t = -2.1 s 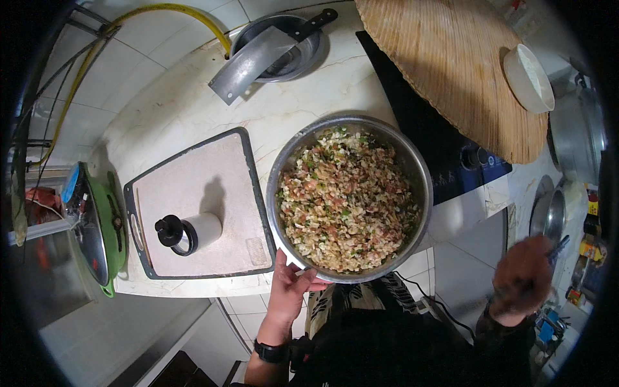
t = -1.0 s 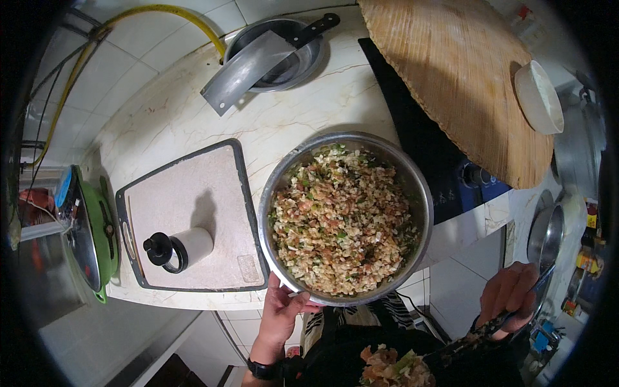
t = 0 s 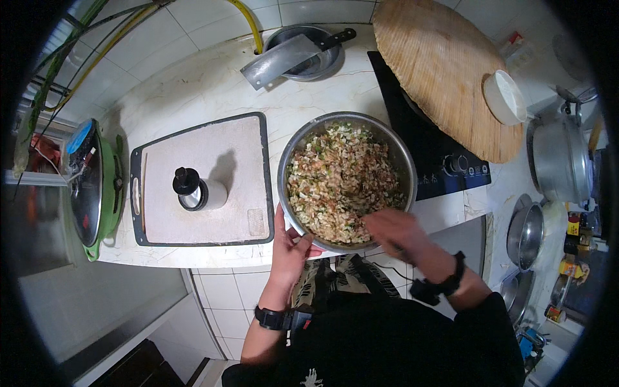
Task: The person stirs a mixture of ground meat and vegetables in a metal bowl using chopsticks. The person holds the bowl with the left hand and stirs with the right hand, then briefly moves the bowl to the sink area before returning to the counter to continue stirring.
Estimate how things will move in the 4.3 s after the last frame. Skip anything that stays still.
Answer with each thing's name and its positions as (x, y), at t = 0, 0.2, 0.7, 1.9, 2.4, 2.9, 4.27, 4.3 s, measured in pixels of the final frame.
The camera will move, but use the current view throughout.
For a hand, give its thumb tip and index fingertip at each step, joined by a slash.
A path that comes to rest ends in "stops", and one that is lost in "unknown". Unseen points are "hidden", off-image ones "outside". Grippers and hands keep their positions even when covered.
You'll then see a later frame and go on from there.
pair of black chopsticks: (379, 230) (384, 186) (367, 219) (405, 202) (389, 222) (366, 243) (372, 232) (386, 230)
left hand: (311, 235)/(281, 202) (311, 235)/(281, 202) (311, 237)/(282, 201) (304, 230)/(277, 195) (295, 222)/(278, 189) (294, 218)/(278, 187) (307, 229)/(280, 199) (308, 230)/(281, 199)
right hand: (374, 216)/(368, 209) (379, 196)/(375, 191) (367, 211)/(363, 204) (375, 198)/(376, 192) (367, 218)/(365, 212) (358, 242)/(359, 237) (368, 219)/(362, 213) (372, 219)/(366, 212)

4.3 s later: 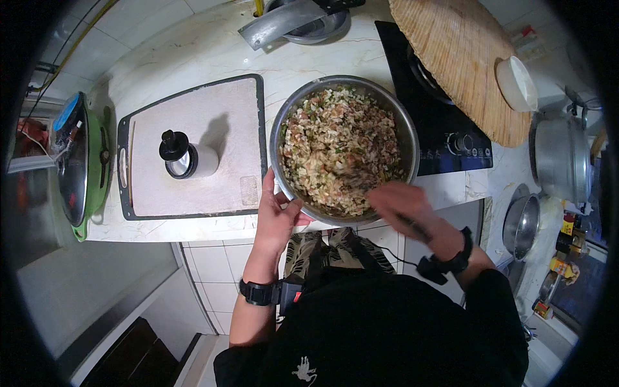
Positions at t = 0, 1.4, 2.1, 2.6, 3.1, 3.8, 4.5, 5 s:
pair of black chopsticks: (385, 203) (409, 197) (402, 190) (410, 175) (494, 233) (414, 168) (410, 174) (372, 158)
left hand: (301, 200)/(272, 167) (298, 202)/(274, 168) (299, 200)/(276, 166) (295, 204)/(271, 172) (297, 211)/(277, 179) (288, 194)/(271, 164) (306, 205)/(277, 171) (287, 170)/(274, 135)
right hand: (370, 190)/(364, 183) (387, 196)/(382, 179) (390, 180)/(384, 173) (429, 161)/(417, 165) (527, 194)/(505, 210) (394, 168)/(391, 150) (389, 171)/(384, 157) (377, 165)/(373, 158)

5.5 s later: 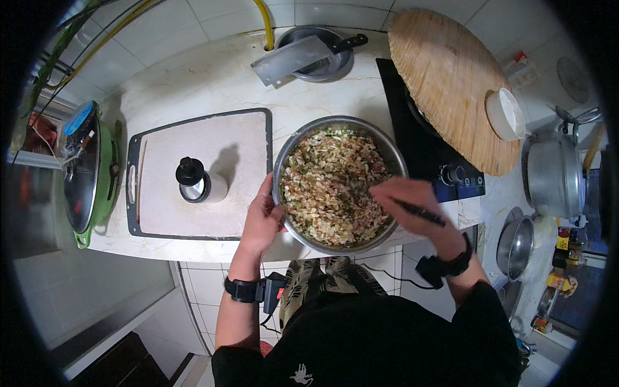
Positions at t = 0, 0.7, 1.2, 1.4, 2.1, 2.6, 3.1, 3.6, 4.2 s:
large metal bowl of meat and vegetable filling: (340, 186) (333, 197) (334, 190) (334, 189) (330, 189) (326, 190) (319, 186) stops
pair of black chopsticks: (389, 200) (414, 220) (379, 188) (359, 225) (340, 217) (376, 213) (329, 211) (370, 205) (343, 247)
left hand: (285, 207)/(275, 173) (270, 222)/(260, 188) (286, 230)/(263, 194) (285, 229)/(263, 193) (279, 230)/(259, 193) (276, 231)/(255, 195) (273, 231)/(247, 195) (270, 229)/(248, 192) (282, 240)/(249, 199)
right hand: (369, 195)/(364, 189) (409, 205)/(406, 198) (374, 194)/(370, 183) (357, 220)/(349, 213) (346, 221)/(341, 213) (355, 216)/(350, 211) (335, 207)/(330, 201) (344, 205)/(345, 201) (341, 250)/(340, 244)

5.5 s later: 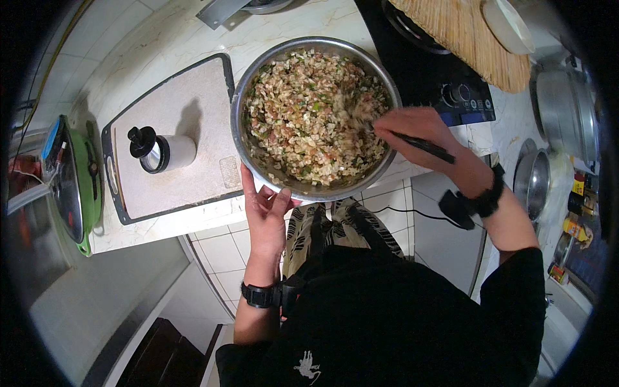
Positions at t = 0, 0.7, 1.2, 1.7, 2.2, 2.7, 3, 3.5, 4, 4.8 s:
pair of black chopsticks: (397, 134) (363, 179) (361, 115) (358, 188) (353, 176) (397, 130) (392, 147) (369, 99) (395, 120) (428, 127)
left hand: (285, 191)/(247, 163) (290, 191)/(251, 161) (292, 187)/(251, 157) (287, 184)/(249, 156) (287, 187)/(248, 159) (288, 188)/(249, 161) (287, 188)/(248, 159) (291, 185)/(252, 156) (295, 184)/(257, 153) (257, 154)/(247, 131)
right hand: (375, 133)/(376, 130) (349, 168)/(345, 159) (353, 133)/(345, 128) (364, 190)/(357, 184) (360, 169)/(343, 157) (375, 134)/(367, 121) (367, 140)/(361, 133) (352, 107)/(348, 103) (365, 114)/(357, 103) (418, 115)/(412, 104)

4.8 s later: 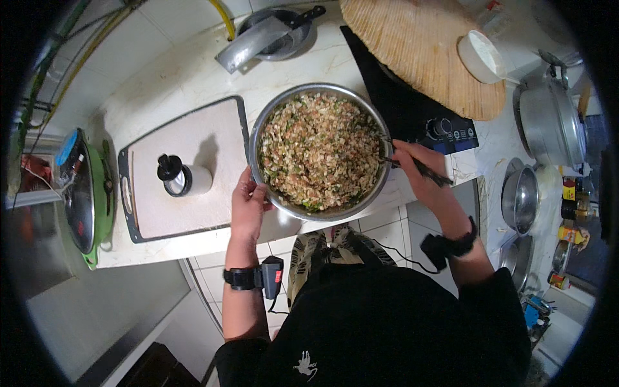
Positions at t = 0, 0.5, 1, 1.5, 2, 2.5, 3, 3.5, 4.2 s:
pair of black chopsticks: (408, 160) (390, 132) (360, 152) (385, 119) (393, 206) (386, 177) (335, 179) (373, 195) (375, 182)
left hand: (263, 186)/(254, 166) (278, 195)/(259, 169) (279, 193)/(261, 168) (265, 176)/(259, 151) (287, 209)/(274, 185) (282, 209)/(258, 180) (285, 216)/(257, 185) (284, 213)/(260, 183) (284, 210)/(260, 179)
right hand: (399, 151)/(394, 142) (370, 127)/(367, 130) (354, 156)/(352, 155) (382, 129)/(381, 126) (389, 202)/(388, 196) (361, 182)/(356, 170) (342, 185)/(340, 186) (350, 188)/(350, 188) (345, 177)/(340, 169)

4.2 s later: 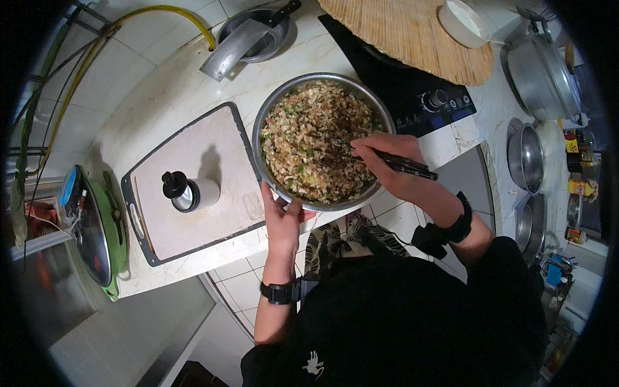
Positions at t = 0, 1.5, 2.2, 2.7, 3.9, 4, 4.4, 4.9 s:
pair of black chopsticks: (382, 158) (379, 135) (408, 114) (353, 131) (378, 188) (385, 148) (357, 150) (327, 171)
right hand: (351, 157)/(345, 151) (371, 143)/(367, 136) (388, 115)/(385, 113) (358, 149)/(351, 145) (358, 172)/(351, 170) (365, 152)/(357, 145) (344, 149)/(339, 142) (325, 171)/(322, 168)

